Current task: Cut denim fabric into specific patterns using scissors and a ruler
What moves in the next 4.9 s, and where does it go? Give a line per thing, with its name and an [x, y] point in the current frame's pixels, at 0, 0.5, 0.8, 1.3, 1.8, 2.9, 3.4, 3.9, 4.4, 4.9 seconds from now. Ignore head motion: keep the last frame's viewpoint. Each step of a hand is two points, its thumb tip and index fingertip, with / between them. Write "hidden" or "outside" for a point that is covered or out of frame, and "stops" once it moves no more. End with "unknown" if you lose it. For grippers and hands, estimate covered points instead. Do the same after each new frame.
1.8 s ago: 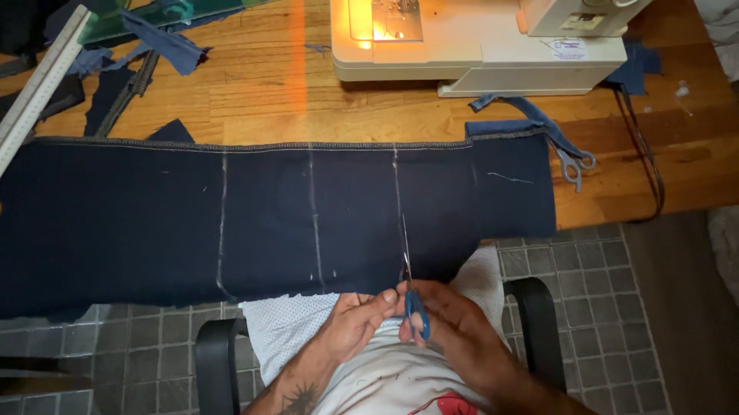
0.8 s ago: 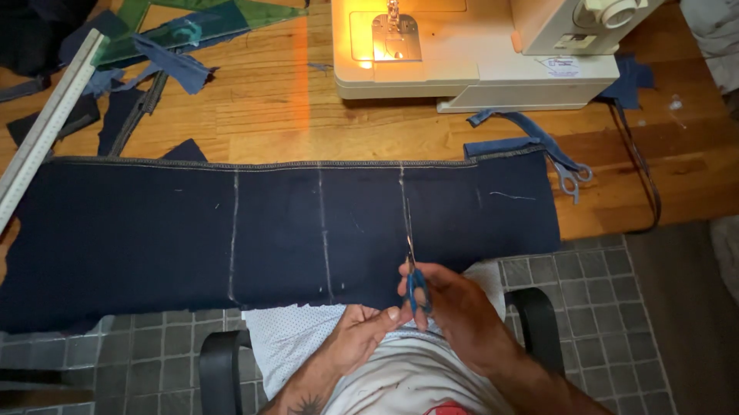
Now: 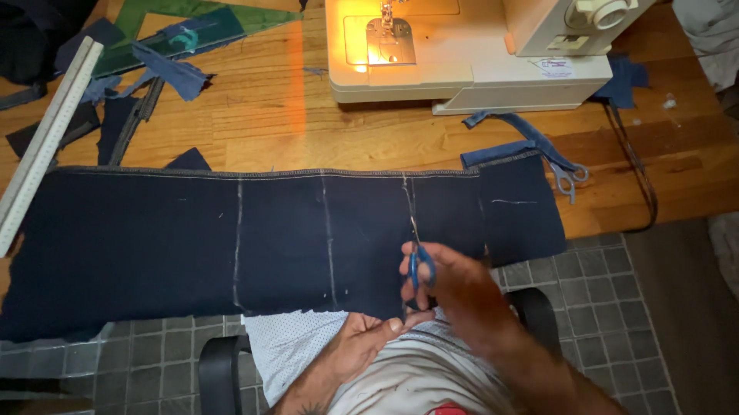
blue-handled scissors: [417, 246] [423, 228] [422, 224] [424, 207] [423, 192] [379, 199] [407, 258] [401, 376] [390, 365] [376, 339]
large dark denim panel: [238, 247] [245, 245] [248, 245] [250, 243] [252, 242] [233, 239] [235, 236] [241, 237] [239, 237] [236, 244]
left hand: [403, 322]/[425, 316] [405, 322]/[373, 343] [405, 322]/[391, 348] [405, 323]/[406, 340] [405, 323]/[406, 335] [339, 293]/[337, 319] [357, 289]/[358, 309] [364, 285]/[372, 295] [361, 293]/[368, 307] [361, 300]/[374, 323]
right hand: [418, 262]/[401, 254] [425, 245]/[404, 239] [422, 241]/[404, 229] [424, 228]/[408, 209] [423, 209]/[408, 193] [389, 232]/[378, 187] [409, 271]/[394, 245] [408, 399]/[392, 381] [401, 389]/[379, 365] [386, 351]/[365, 346]

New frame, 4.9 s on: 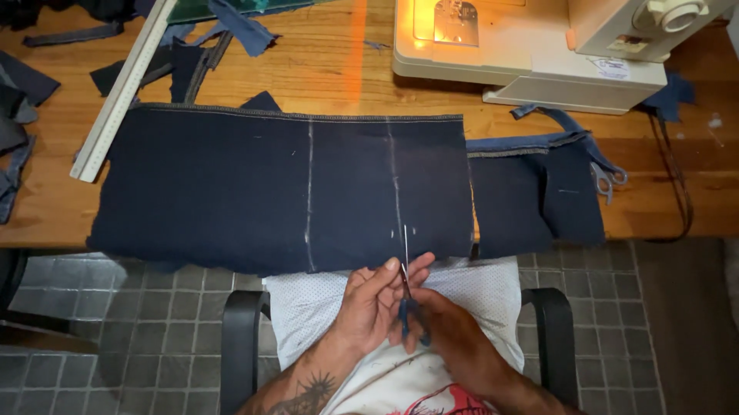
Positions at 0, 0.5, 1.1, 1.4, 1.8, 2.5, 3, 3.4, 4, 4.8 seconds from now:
blue-handled scissors: [408, 297] [407, 296] [410, 293] [412, 294] [413, 291] [416, 278] [416, 260] [420, 248] [430, 220] [431, 192]
large dark denim panel: [286, 190] [287, 190] [290, 191] [289, 192] [289, 191] [293, 190] [294, 191] [298, 194] [305, 195] [309, 191]
left hand: [395, 261]/[407, 284] [395, 261]/[411, 282] [397, 264]/[414, 292] [397, 262]/[416, 282] [397, 265]/[412, 291] [402, 271]/[395, 300] [403, 278]/[392, 301] [404, 281]/[388, 305] [409, 287]/[375, 305] [414, 288]/[435, 278]
right hand: [419, 308]/[395, 305] [413, 320]/[396, 299] [416, 308]/[395, 302] [415, 318]/[395, 298] [416, 313]/[399, 302] [414, 288]/[401, 293] [420, 272]/[401, 266] [420, 267]/[404, 254] [431, 236]/[410, 230] [431, 207]/[412, 197]

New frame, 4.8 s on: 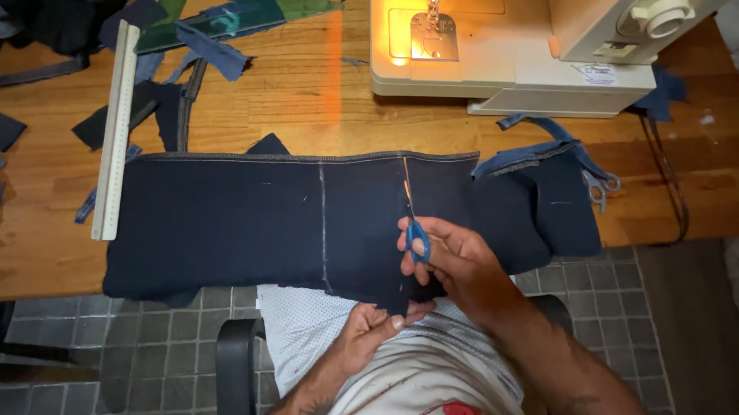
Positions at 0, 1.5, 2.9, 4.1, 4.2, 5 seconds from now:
blue-handled scissors: [415, 224] [413, 180] [415, 165] [452, 179] [456, 170] [409, 322]
large dark denim panel: [291, 225] [289, 226] [281, 235] [275, 220] [273, 216] [279, 221]
rectangular hemmed denim piece: hidden hidden hidden [436, 213] [451, 205] [466, 209]
left hand: [405, 321]/[427, 305] [407, 326]/[432, 312] [406, 324]/[388, 338] [327, 296]/[325, 309] [328, 296]/[323, 303] [343, 302]/[348, 306]
right hand: [415, 242]/[396, 228] [415, 197]/[400, 184] [412, 184]/[402, 168] [440, 198]/[445, 165] [446, 191]/[454, 155] [427, 337]/[402, 322]

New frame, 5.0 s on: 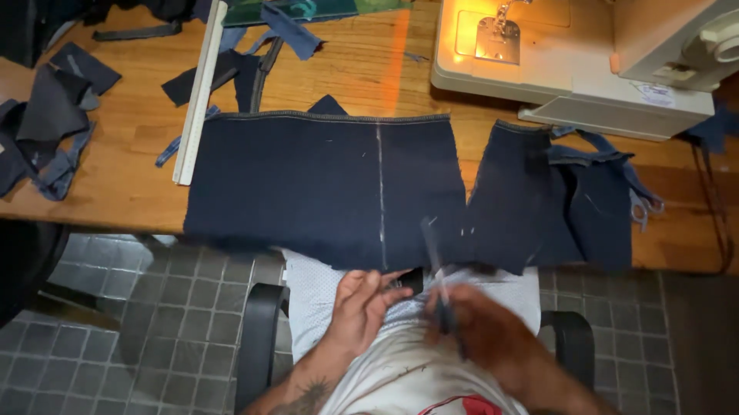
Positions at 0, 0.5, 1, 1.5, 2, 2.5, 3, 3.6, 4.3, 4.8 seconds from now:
blue-handled scissors: [442, 295] [411, 345] [401, 338] [395, 324] [394, 312] [395, 306] [396, 295] [399, 284] [403, 266] [406, 254]
large dark denim panel: [326, 190] [323, 194] [322, 196] [322, 195] [323, 197] [324, 198] [328, 197] [333, 198] [335, 204] [337, 210]
left hand: [374, 276]/[378, 280] [382, 263]/[375, 287] [375, 269]/[376, 285] [380, 270]/[380, 288] [381, 272]/[375, 310] [384, 278]/[384, 314] [383, 281]/[390, 308] [388, 284]/[378, 319] [392, 296]/[393, 318] [392, 301]/[364, 327]
right hand: [459, 310]/[434, 296] [419, 369]/[400, 354] [409, 362]/[389, 344] [393, 335]/[381, 337] [393, 327]/[378, 315] [395, 323]/[380, 313] [394, 308]/[379, 306] [394, 301]/[384, 301] [399, 278]/[386, 273] [401, 274]/[389, 265]

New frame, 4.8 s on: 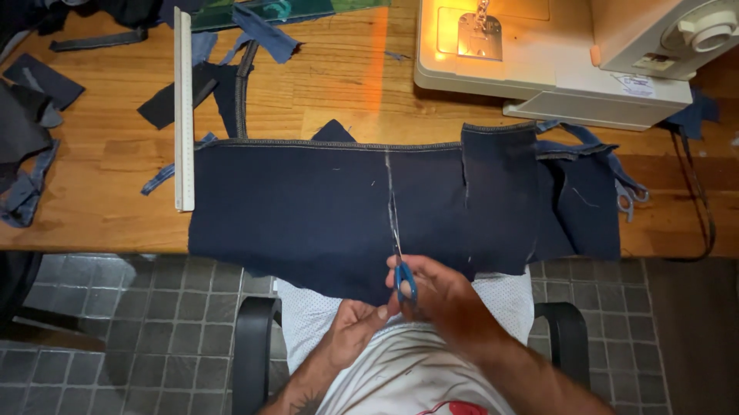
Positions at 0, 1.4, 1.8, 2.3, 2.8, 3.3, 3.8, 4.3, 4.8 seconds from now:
blue-handled scissors: [401, 262] [410, 215] [407, 200] [406, 186] [411, 199] [409, 201] [410, 188] [410, 182] [421, 161]
large dark denim panel: [327, 218] [313, 217] [310, 215] [308, 214] [309, 200] [325, 210] [330, 209] [337, 202] [341, 201]
left hand: [389, 308]/[362, 336] [395, 317]/[411, 281] [397, 316]/[418, 302] [392, 314]/[415, 292] [370, 318]/[370, 318] [387, 136]/[379, 136] [394, 141]/[389, 144] [402, 129]/[394, 132] [410, 137]/[401, 133]
right hand: [397, 283]/[384, 273] [411, 232]/[391, 224] [407, 217]/[392, 207] [406, 203]/[390, 194] [413, 228]/[399, 200] [416, 236]/[402, 197] [419, 221]/[399, 185] [422, 219]/[404, 179] [431, 195]/[409, 157]

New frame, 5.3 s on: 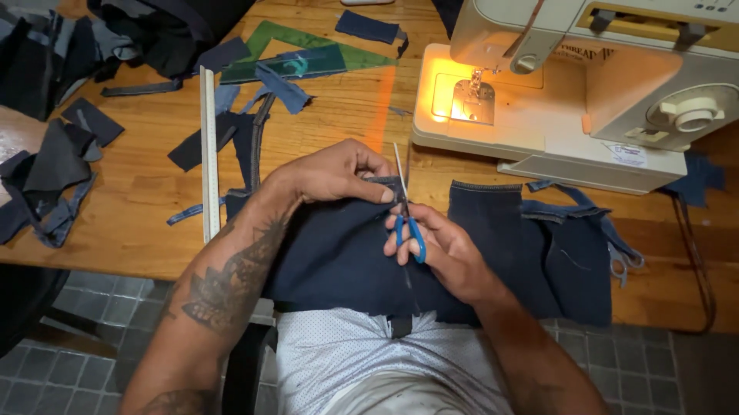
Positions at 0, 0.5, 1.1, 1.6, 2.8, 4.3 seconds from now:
blue-handled scissors: [406, 213] [419, 223] [460, 212] [456, 211] [433, 273] [445, 269]
large dark denim panel: [329, 250] [243, 215] [245, 170] stops
small hemmed denim piece: hidden [400, 258] [406, 255] [384, 246] [378, 191] [390, 204]
left hand: [397, 196]/[393, 193] [249, 95]/[238, 89] [402, 179]/[402, 174] [352, 224]/[369, 199] [415, 203]/[375, 160] [427, 237]/[397, 192]
right hand: [413, 242]/[398, 208] [420, 260]/[414, 225] [457, 249]/[448, 207] [465, 238]/[442, 215] [445, 296]/[420, 277] [448, 293]/[428, 264]

